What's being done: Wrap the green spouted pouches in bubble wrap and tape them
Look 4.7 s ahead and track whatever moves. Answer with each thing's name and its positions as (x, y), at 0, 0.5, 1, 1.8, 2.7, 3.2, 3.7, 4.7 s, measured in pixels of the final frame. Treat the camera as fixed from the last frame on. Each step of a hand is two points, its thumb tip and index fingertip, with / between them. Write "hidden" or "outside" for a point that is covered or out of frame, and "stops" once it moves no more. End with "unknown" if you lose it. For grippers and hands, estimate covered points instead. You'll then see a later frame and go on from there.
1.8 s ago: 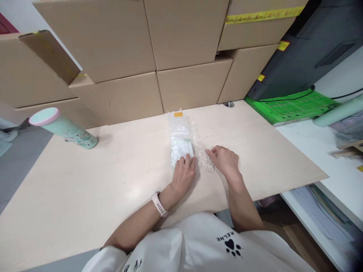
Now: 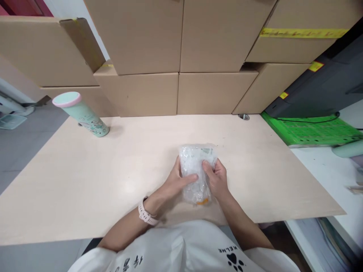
green and white spouted pouch: (197, 165) (187, 157) (187, 154) (185, 161) (184, 165) (171, 168) (175, 163) (168, 169)
clear bubble wrap sheet: (197, 172) (187, 163) (187, 159) (186, 155) (197, 148) (193, 150) (204, 151) (201, 157)
left hand: (193, 169)/(193, 156) (184, 163)/(182, 146) (185, 167)/(188, 151) (178, 164)/(172, 153) (174, 160)/(174, 154) (156, 153)/(154, 144) (187, 177)/(186, 171) (144, 184)/(144, 168)
right hand: (203, 162)/(200, 160) (190, 167)/(188, 151) (188, 167)/(185, 154) (201, 156)/(200, 146) (195, 162)/(192, 163) (190, 167)/(188, 167) (211, 161)/(213, 171) (176, 169)/(175, 161)

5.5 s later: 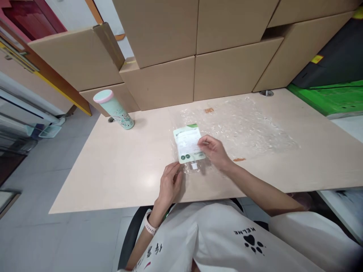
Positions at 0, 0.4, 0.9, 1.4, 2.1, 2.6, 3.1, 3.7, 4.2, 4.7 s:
green and white spouted pouch: (189, 144) (185, 152) (183, 154) (194, 146) (205, 145) (203, 146) (207, 145) (208, 147) (209, 146) (231, 140)
clear bubble wrap sheet: (230, 132) (227, 133) (223, 129) (230, 128) (231, 123) (230, 125) (225, 133) (225, 134) (228, 136) (231, 127)
left hand: (180, 172)/(184, 165) (174, 167)/(174, 163) (176, 163)/(169, 158) (201, 159)/(197, 150) (219, 157)/(220, 154) (199, 148)/(190, 141) (220, 161)/(226, 152) (205, 168)/(211, 156) (212, 161)/(201, 144) (233, 159)/(241, 147)
right hand: (200, 146)/(200, 146) (193, 154)/(193, 155) (191, 154)/(188, 152) (203, 153)/(198, 158) (224, 143)/(217, 144) (216, 152)/(208, 148) (222, 158)/(222, 162) (219, 152)/(212, 147) (217, 155)/(212, 148) (236, 150)/(234, 150)

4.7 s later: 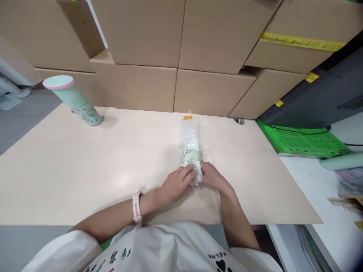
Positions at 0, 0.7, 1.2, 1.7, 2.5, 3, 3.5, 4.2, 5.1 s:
green and white spouted pouch: (191, 162) (191, 159) (190, 160) (184, 167) (188, 160) (182, 162) (180, 158) (179, 154) (170, 165)
clear bubble wrap sheet: (195, 150) (196, 151) (192, 151) (178, 151) (190, 164) (182, 165) (180, 163) (179, 154) (191, 146)
left hand: (188, 182)/(197, 173) (192, 183)/(198, 177) (193, 183)/(199, 176) (194, 169)/(199, 149) (187, 156)/(179, 132) (184, 153)/(180, 134) (192, 166)/(190, 147) (173, 161)/(167, 143) (167, 159)/(158, 141)
right hand: (194, 174)/(192, 173) (208, 157)/(213, 164) (200, 159)/(202, 159) (188, 169)/(187, 158) (194, 161)/(199, 156) (187, 158)/(196, 144) (187, 160)/(187, 145) (176, 166)/(195, 142) (211, 151)/(210, 143)

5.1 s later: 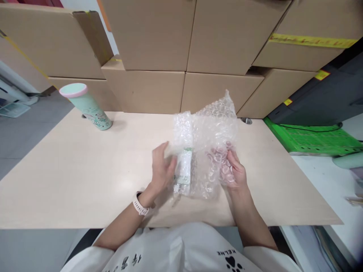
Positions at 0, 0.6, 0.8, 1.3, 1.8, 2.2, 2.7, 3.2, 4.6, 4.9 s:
green and white spouted pouch: (183, 167) (166, 161) (166, 157) (159, 154) (164, 161) (169, 164) (168, 163) (170, 163) stops
clear bubble wrap sheet: (204, 147) (203, 144) (195, 152) (201, 153) (208, 154) (210, 150) (209, 151) stops
left hand: (180, 160)/(171, 143) (158, 154)/(156, 137) (175, 164)/(173, 150) (157, 158)/(158, 140) (156, 160)/(159, 152) (158, 162)/(153, 149) (161, 161)/(157, 163) (165, 162)/(162, 166) (157, 165)/(156, 170) (156, 166)/(156, 170)
right hand: (225, 152)/(223, 144) (246, 148)/(255, 139) (226, 153)/(228, 145) (194, 166)/(197, 172) (185, 165)/(182, 161) (175, 178)/(175, 160) (176, 175)/(174, 162) (169, 191)/(172, 159) (175, 172)/(179, 156) (180, 172)/(178, 158)

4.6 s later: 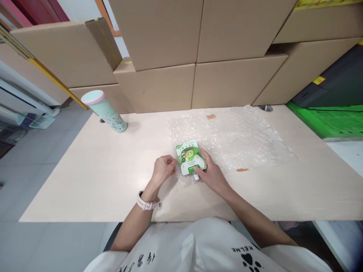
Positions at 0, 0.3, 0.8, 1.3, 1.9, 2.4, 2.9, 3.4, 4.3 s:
green and white spouted pouch: (190, 158) (189, 159) (188, 161) (205, 157) (202, 161) (206, 170) (207, 168) (207, 167) (229, 155)
clear bubble wrap sheet: (228, 141) (227, 142) (227, 145) (243, 150) (239, 153) (227, 166) (222, 158) (223, 155) (233, 151)
left hand: (175, 162)/(175, 167) (174, 163)/(175, 167) (177, 161)/(176, 165) (210, 169)/(213, 159) (198, 158)/(194, 151) (218, 182)/(220, 168) (215, 192)/(217, 172) (197, 164)/(193, 152) (248, 177)/(244, 158)
right hand: (194, 168)/(197, 151) (199, 168)/(196, 153) (200, 170)/(193, 160) (210, 172)/(203, 172) (211, 163)/(206, 156) (216, 161)/(205, 164) (245, 161)/(240, 156) (214, 173)/(210, 166) (254, 156)/(251, 156)

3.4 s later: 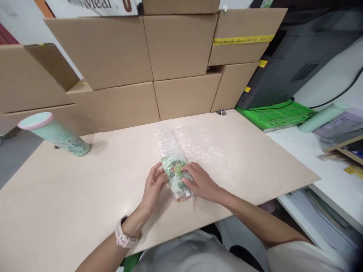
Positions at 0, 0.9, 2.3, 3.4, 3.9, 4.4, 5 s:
green and white spouted pouch: (177, 175) (198, 159) (199, 171) (183, 151) (182, 149) (180, 149) (183, 150)
clear bubble wrap sheet: (190, 159) (200, 154) (201, 176) (185, 153) (184, 151) (180, 150) (184, 152)
left hand: (167, 174)/(163, 162) (217, 176)/(210, 159) (192, 143)/(200, 136) (180, 143)/(179, 131) (180, 143)/(176, 132) (175, 148)/(169, 141) (177, 152)/(173, 141)
right hand: (184, 179)/(180, 174) (217, 155)/(216, 156) (204, 158)/(206, 155) (177, 148)/(175, 134) (178, 147)/(176, 135) (179, 147)/(188, 132) (195, 139)/(195, 142)

